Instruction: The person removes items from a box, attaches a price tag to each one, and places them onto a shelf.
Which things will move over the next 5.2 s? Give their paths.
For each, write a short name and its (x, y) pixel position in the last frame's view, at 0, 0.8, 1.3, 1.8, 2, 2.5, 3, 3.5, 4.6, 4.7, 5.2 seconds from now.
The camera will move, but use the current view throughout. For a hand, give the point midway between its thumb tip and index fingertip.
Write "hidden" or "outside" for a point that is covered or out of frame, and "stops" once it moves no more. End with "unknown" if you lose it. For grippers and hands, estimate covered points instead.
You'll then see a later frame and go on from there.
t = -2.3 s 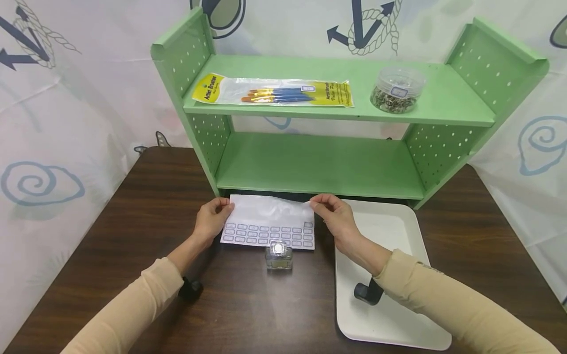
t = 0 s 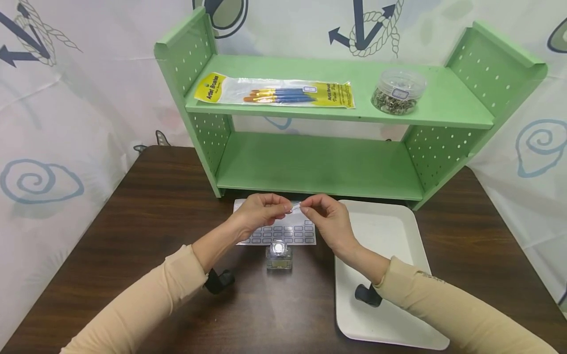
small price tag sticker: (296, 206) (297, 211) (289, 228) (281, 252) (280, 258) (280, 260) (280, 259) hidden hidden hidden hidden
left hand: (283, 207) (283, 211) (278, 227) (268, 253) (267, 260) (268, 263) (267, 260) stops
right hand: (295, 207) (294, 210) (289, 228) (280, 253) (279, 261) (279, 264) (278, 260) (279, 258) (278, 249) stops

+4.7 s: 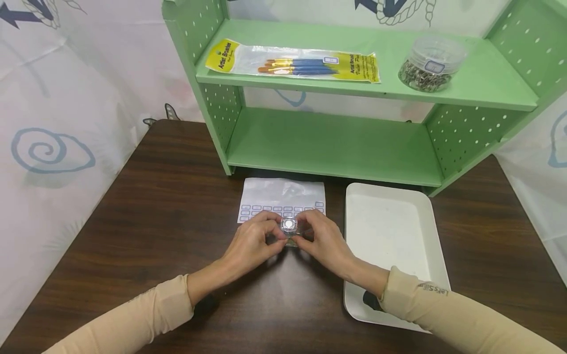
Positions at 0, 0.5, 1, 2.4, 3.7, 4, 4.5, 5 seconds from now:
small glass perfume bottle: (290, 233) (290, 233) (291, 232) (289, 236) (288, 236) (286, 236) (285, 233) (292, 218)
left hand: (276, 240) (276, 239) (276, 237) (208, 139) (207, 125) stops
right hand: (288, 231) (286, 232) (287, 232) (287, 236) (287, 236) (285, 237) (285, 232) (292, 216)

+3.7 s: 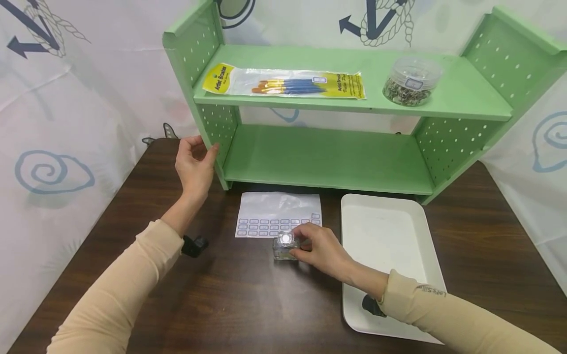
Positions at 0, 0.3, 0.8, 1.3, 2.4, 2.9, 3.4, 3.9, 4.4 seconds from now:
small price tag sticker: hidden hidden hidden hidden (319, 181) (318, 171) stops
small glass perfume bottle: (285, 247) (283, 247) (282, 244) (288, 228) (319, 178) (319, 168) stops
right hand: (284, 247) (282, 248) (282, 242) (288, 227) (319, 177) (318, 167) (316, 164) stops

